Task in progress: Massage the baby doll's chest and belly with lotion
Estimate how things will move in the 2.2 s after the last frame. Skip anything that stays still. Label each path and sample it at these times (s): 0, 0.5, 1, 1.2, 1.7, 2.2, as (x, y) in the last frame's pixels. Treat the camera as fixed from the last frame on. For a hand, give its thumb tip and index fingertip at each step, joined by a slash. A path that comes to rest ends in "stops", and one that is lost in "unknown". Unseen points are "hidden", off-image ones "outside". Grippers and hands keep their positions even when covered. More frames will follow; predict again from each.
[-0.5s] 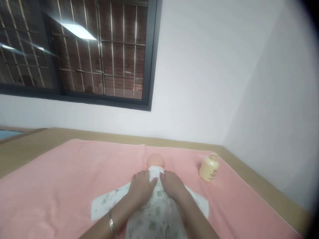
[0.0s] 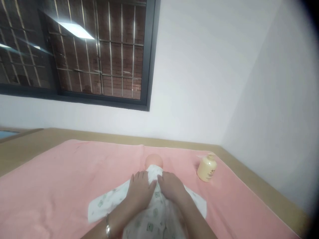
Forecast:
left hand: (153, 180)/(149, 177) (151, 178)/(147, 176) (153, 177)/(147, 177) (154, 173)/(148, 179) (153, 170)/(148, 176) (153, 170)/(149, 175)
right hand: (160, 175)/(161, 180) (160, 180)/(161, 185) (158, 176)/(161, 181) (158, 174)/(161, 179) (158, 170)/(161, 175) (158, 170)/(161, 173)

